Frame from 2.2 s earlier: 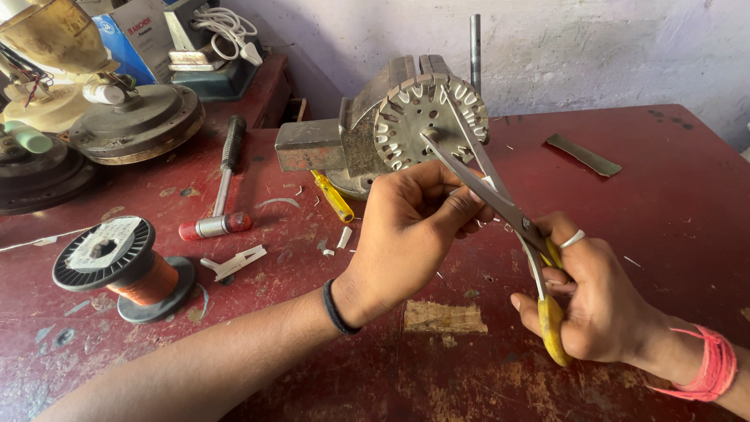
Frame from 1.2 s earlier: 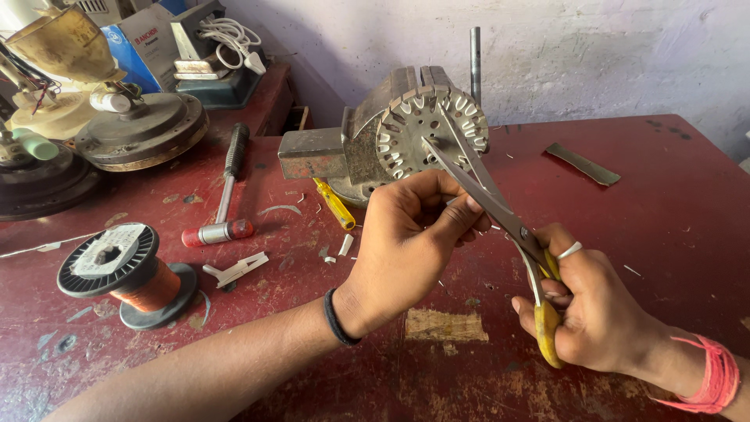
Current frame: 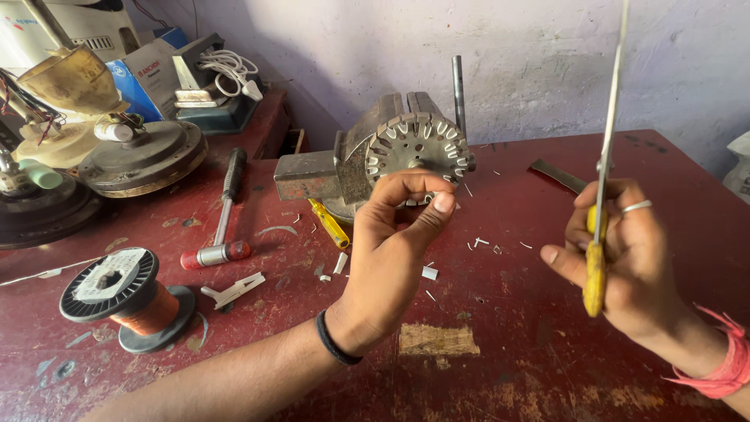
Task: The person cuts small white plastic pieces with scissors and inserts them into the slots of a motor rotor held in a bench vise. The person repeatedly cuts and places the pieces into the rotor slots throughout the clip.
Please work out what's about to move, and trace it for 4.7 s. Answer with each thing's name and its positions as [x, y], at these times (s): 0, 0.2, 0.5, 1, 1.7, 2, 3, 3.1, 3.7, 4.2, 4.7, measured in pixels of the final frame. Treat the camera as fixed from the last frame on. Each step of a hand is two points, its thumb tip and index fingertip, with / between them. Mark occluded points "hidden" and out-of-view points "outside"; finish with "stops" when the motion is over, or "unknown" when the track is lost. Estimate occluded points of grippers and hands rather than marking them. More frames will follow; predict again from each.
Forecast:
yellow-handled scissors: [602, 176] [571, 192] [581, 194] [516, 234] [516, 244] [519, 249] [520, 255] [519, 255] [517, 257] stops
small white plastic piece: hidden [459, 200] [454, 197] [465, 197] [473, 214] [476, 217] [457, 225] [456, 225] [458, 232] stops
left hand: [450, 200]/[448, 193] [442, 190]/[445, 192] [439, 188]/[452, 183] [453, 215]/[458, 193] [466, 227]/[478, 222] [471, 233]/[481, 226] [473, 230]/[485, 231] [472, 229]/[483, 228] [477, 239]/[485, 239] stops
right hand: [550, 255]/[580, 207] [533, 276]/[557, 223] [530, 281]/[552, 220] [506, 312]/[511, 239] [508, 327]/[509, 251] [510, 332]/[511, 257] [519, 328]/[518, 281] [517, 327]/[519, 284] [518, 341]/[518, 282] [517, 339]/[508, 283] [518, 335]/[517, 289]

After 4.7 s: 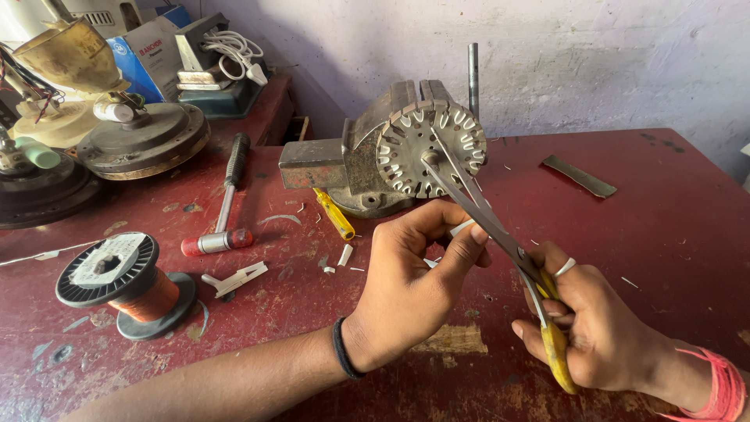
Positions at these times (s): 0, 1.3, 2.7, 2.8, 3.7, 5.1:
yellow-handled scissors: [520, 254] [562, 204] [546, 223] stops
small white plastic piece: [463, 227] [464, 217] [503, 259] [504, 259] [500, 268] [502, 256]
left hand: [484, 232]/[490, 237] [455, 218]/[458, 220] [494, 264]/[486, 238] [498, 269]/[495, 242] [499, 274]/[502, 251] [499, 274]/[501, 255]
right hand: [521, 333]/[522, 287] [578, 250]/[585, 218] [511, 282]/[503, 244] [512, 277]/[505, 247] [509, 279]/[498, 260] [511, 268]/[511, 255]

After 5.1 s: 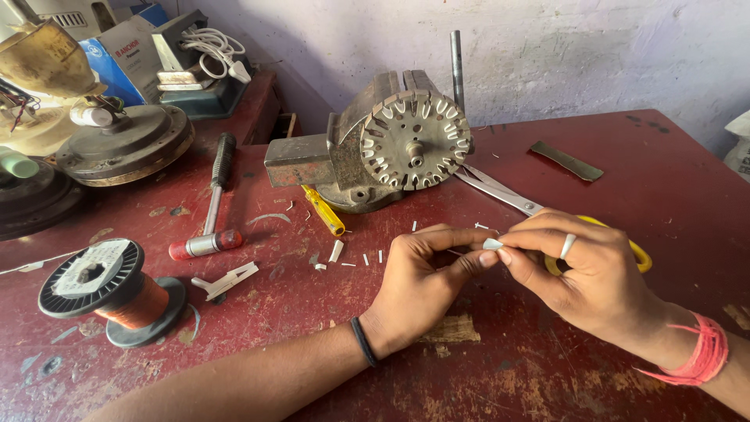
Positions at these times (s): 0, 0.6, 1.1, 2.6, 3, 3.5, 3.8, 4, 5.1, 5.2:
small white plastic piece: [492, 244] [490, 249] [491, 242] [433, 112] stops
right hand: [502, 256]/[501, 243] [499, 261]/[498, 248] [503, 252]/[501, 241] [441, 112]/[454, 124] [431, 113]/[450, 127] [435, 116]/[447, 122] [462, 118]/[468, 21] [440, 131]/[445, 41] [440, 120]/[447, 59] [440, 120]/[448, 64]

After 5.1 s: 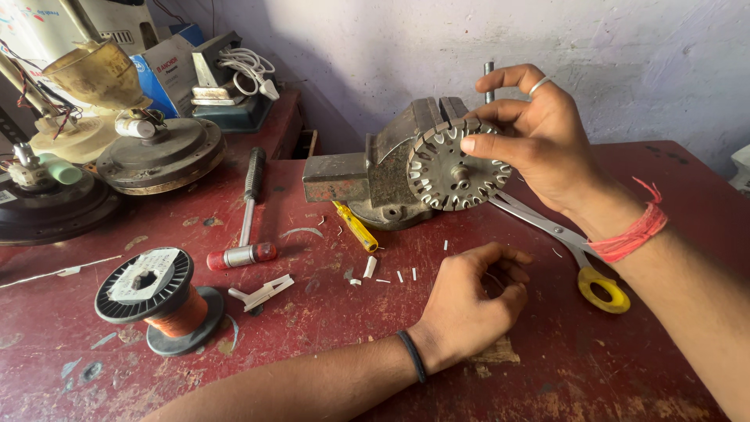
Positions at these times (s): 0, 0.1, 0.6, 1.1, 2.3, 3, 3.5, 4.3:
left hand: [516, 289]/[527, 267] [513, 290]/[524, 268] [513, 290]/[523, 267] [514, 289]/[524, 264] [511, 288]/[524, 263] [511, 287]/[521, 263] [506, 287]/[518, 263] [439, 160]/[409, 80]
right hand: [470, 144]/[479, 87] [471, 145]/[479, 93] [474, 142]/[483, 85] [474, 146]/[485, 86] [473, 147]/[484, 94] [465, 145]/[478, 92] [498, 115]/[508, 63] [525, 211]/[542, 194]

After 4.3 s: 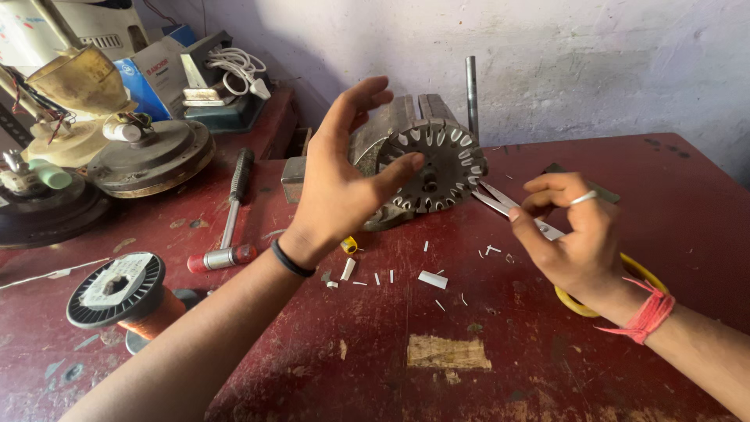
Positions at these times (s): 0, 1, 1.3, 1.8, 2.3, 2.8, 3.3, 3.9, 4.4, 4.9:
left hand: [420, 159]/[386, 78] [435, 146]/[414, 97] [438, 145]/[420, 96] [435, 146]/[432, 116] [435, 151]/[427, 109] [443, 150]/[430, 98] [442, 147]/[428, 102] [491, 268]/[492, 241] [489, 307]/[487, 295] [491, 293]/[490, 283]
right hand: [515, 209]/[532, 191] [504, 216]/[514, 194] [505, 216]/[514, 193] [505, 218]/[515, 194] [504, 216]/[514, 193] [503, 216]/[513, 193] [503, 218]/[512, 192] [499, 220]/[510, 194] [489, 235]/[495, 219] [495, 250]/[490, 240]

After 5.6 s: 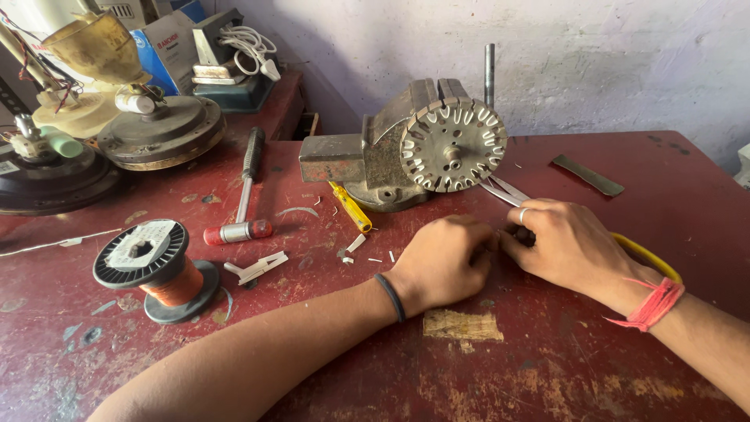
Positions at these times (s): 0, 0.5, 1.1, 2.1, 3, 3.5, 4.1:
small white plastic piece: [262, 265] [262, 265] hidden [294, 279] [276, 271] [460, 254] [488, 232]
left hand: [483, 262]/[487, 252] [388, 298]/[379, 289] [362, 248]/[355, 244] [309, 268]/[348, 247] [281, 271]/[282, 260] [434, 234]/[444, 239] [471, 254]/[473, 244]
right hand: [508, 242]/[513, 223] [498, 236]/[505, 234] [496, 235]/[500, 229] [495, 236]/[501, 232] [464, 264]/[460, 254] [465, 264]/[461, 245] [489, 248]/[486, 241]

